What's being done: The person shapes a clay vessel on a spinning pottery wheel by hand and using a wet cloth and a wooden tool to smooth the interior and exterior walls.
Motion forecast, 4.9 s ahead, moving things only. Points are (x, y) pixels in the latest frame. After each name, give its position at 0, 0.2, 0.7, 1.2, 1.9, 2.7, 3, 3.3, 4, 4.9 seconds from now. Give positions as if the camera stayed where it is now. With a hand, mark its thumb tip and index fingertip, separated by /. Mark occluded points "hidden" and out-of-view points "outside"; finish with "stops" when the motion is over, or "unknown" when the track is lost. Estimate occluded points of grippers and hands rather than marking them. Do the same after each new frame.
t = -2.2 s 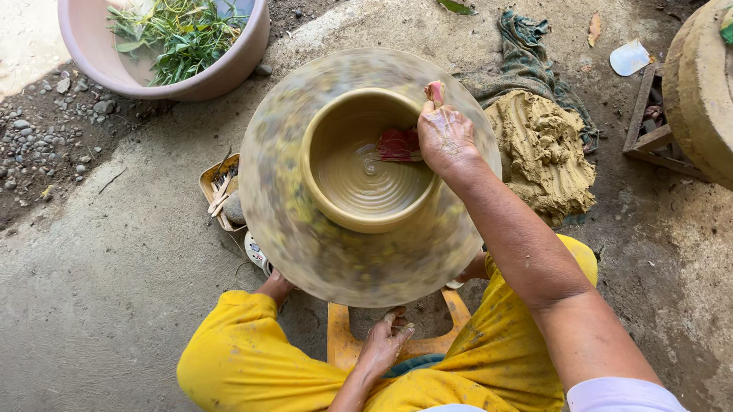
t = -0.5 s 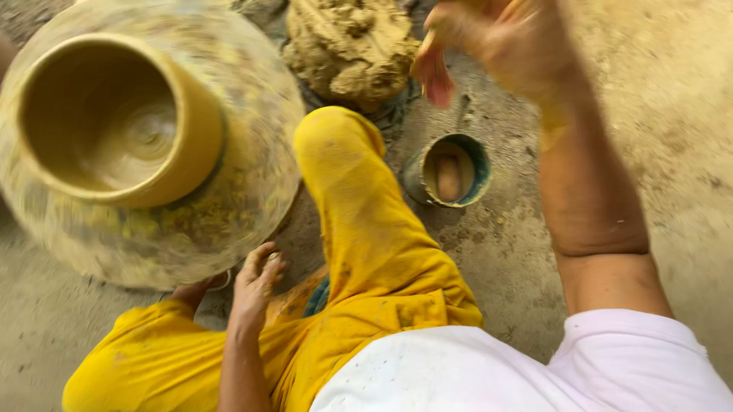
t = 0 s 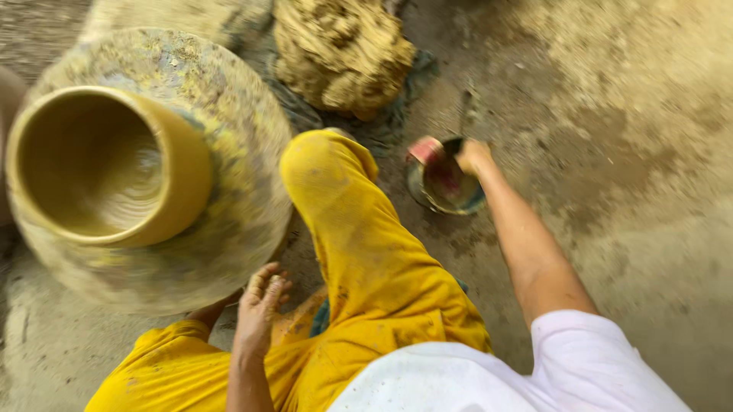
round pottery wheel: (149, 172) (149, 172) (149, 172) (164, 167) stops
clay vessel: (107, 166) (107, 166) (107, 166) (107, 166) (102, 161) (126, 150) (123, 150) (122, 152) (123, 153) (114, 152)
flat wooden tool: (452, 173) (454, 167) (459, 155) (499, 184) (214, 36) (182, 100) (185, 104) (189, 106) (192, 108) (195, 116)
left hand: (277, 280)/(276, 266) (290, 278)/(289, 264) (311, 277)/(308, 264) (196, 280)/(165, 290) (82, 139)/(117, 142) (115, 76)/(185, 100) (113, 73)/(181, 100) (119, 74)/(181, 107) (123, 77)/(177, 110) (135, 116)/(148, 117)
right hand: (448, 155)/(456, 153) (449, 172)/(454, 170) (465, 168)/(460, 162) (498, 185)/(506, 179) (245, 43)/(249, 30) (204, 115)/(186, 96) (203, 118)/(186, 99) (205, 118)/(189, 99) (202, 119)/(193, 99) (207, 126)/(193, 106)

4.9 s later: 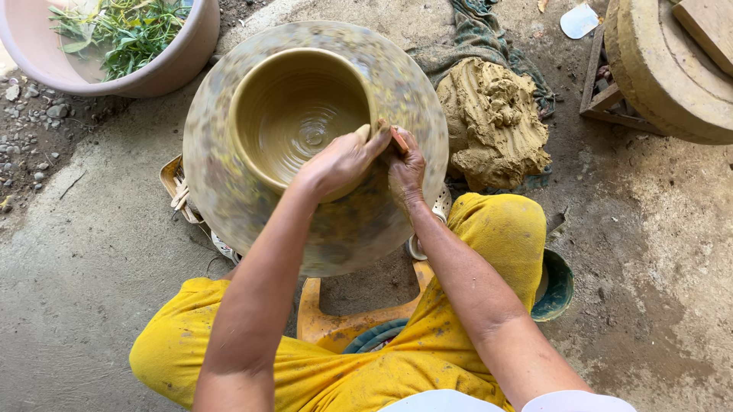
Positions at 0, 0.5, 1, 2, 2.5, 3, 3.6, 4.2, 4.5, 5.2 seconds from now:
round pottery wheel: (315, 149) (320, 147) (321, 151) (329, 147) (329, 147) (329, 147) (329, 147) (319, 144) (332, 146) (328, 147)
flat wooden tool: (399, 141) (395, 138) (396, 140) (397, 132) (396, 137) (396, 137) (398, 137) (418, 134) (408, 140) (395, 141)
left hand: (386, 127)/(370, 123) (250, 231)/(245, 245) (199, 211)/(209, 218) (389, 92)/(393, 126) (397, 96)/(391, 116) (396, 99)/(389, 123) (396, 100)/(385, 121) (262, 230)/(268, 241) (392, 238)/(390, 218) (371, 100)/(376, 123)
right hand: (385, 147)/(389, 128) (386, 149)/(390, 127) (387, 150)/(390, 126) (393, 141)/(397, 122) (390, 143)/(395, 125) (389, 142)/(394, 126) (396, 142)/(400, 122) (408, 140)/(417, 119) (403, 146)/(401, 133) (391, 147)/(391, 134)

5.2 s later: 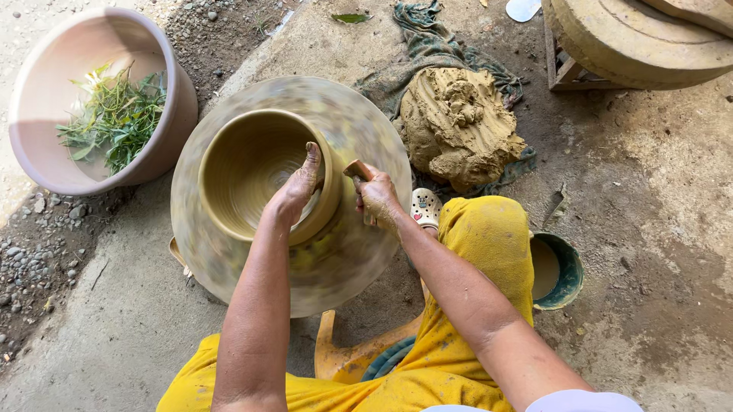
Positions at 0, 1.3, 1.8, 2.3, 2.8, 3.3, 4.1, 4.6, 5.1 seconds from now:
left hand: (311, 146)/(333, 160) (315, 144)/(321, 150) (315, 144)/(319, 149) (308, 145)/(319, 149) (308, 144)/(321, 144) stops

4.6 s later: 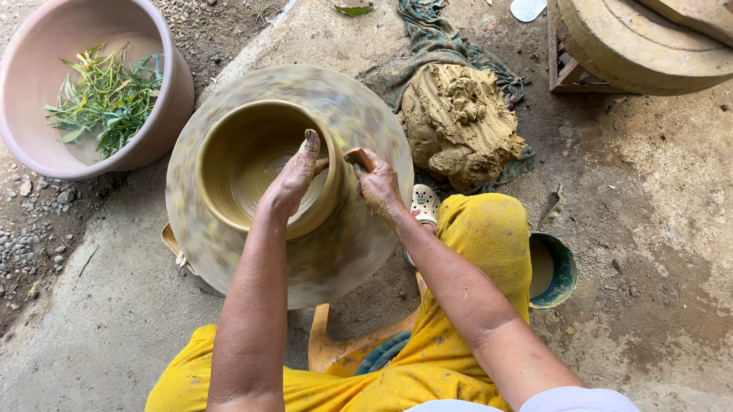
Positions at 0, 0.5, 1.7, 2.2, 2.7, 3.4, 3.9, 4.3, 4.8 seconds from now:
round pottery wheel: (289, 187) (289, 187) (289, 187) (289, 187) (289, 187) (284, 189) (272, 187) (266, 195) (280, 180)
flat wooden tool: (356, 158) (352, 158) (351, 159) (351, 161) (406, 117) (568, 243) (489, 142) (419, 149) (553, 131)
left hand: (310, 133)/(317, 135) (309, 131)/(321, 130) (308, 131)/(315, 128) (307, 130)/(314, 128) (289, 149)/(281, 128) (286, 284)/(283, 291) (244, 305)/(247, 295) (216, 300)/(226, 283) (182, 282)/(199, 271)
right hand: (353, 167)/(350, 154) (350, 166)/(345, 154) (347, 167)/(341, 155) (347, 167)/(342, 155) (398, 141)/(400, 113) (563, 237)/(564, 240) (474, 145)/(477, 147) (401, 150)/(402, 151) (535, 129)/(536, 127)

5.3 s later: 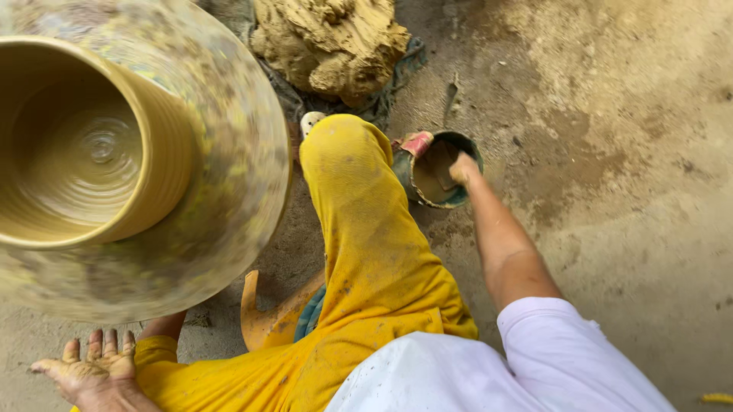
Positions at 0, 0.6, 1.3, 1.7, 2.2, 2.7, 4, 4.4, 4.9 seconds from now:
round pottery wheel: (103, 154) (128, 158) (159, 175) stops
clay vessel: (89, 142) (89, 142) (89, 142) (117, 155) (118, 157) (122, 154) (116, 159) (112, 157) (63, 162)
flat wooden tool: (448, 177) (510, 221) (206, 72) (215, 96) (219, 100) (221, 96) (220, 103) (222, 105) outside
left hand: (31, 367)/(70, 344) (58, 316)/(86, 292) (333, 254)/(329, 242) (339, 259)/(335, 245) (337, 261)/(333, 248) (336, 262)/(332, 250) (333, 265)/(328, 252) (332, 267)/(326, 252) (331, 280)/(321, 261)
right hand: (441, 170)/(445, 173) (524, 224)/(515, 216) (212, 83)/(187, 55) (224, 112)/(209, 85) (224, 115)/(210, 88) (226, 115)/(212, 86) (229, 115)/(212, 91) (234, 115)/(218, 91) (355, 16)/outside

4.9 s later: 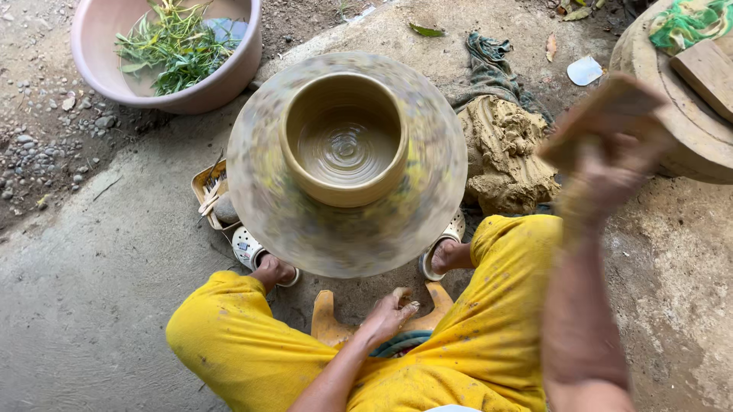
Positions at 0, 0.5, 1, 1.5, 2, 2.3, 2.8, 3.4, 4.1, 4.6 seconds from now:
round pottery wheel: (347, 165) (345, 158) (348, 152) (345, 138) (353, 131) (366, 139) (383, 147) (360, 153) stops
flat wooden tool: (598, 120) (560, 324) hidden hidden hidden hidden hidden hidden hidden hidden
thin cutting string: hidden hidden hidden (230, 233) (230, 233) (230, 233) (232, 235) (148, 195) (116, 235) (75, 267)
left hand: (417, 306)/(410, 290) (270, 205)/(239, 198) (263, 215)/(234, 213) (86, 238)/(74, 226) (275, 268)/(263, 268) (285, 256)/(267, 256) (233, 250)/(240, 255) (117, 197)/(116, 185) (59, 209)/(71, 205) outside
right hand: (579, 144)/(604, 128) (558, 302)/(563, 305) (570, 132)/(571, 116) (463, 157)/(464, 140) (444, 172)/(454, 143) (454, 168)/(462, 138) (469, 165)/(474, 145) (443, 135)/(441, 132) (183, 235)/(181, 241) (293, 254)/(289, 259)

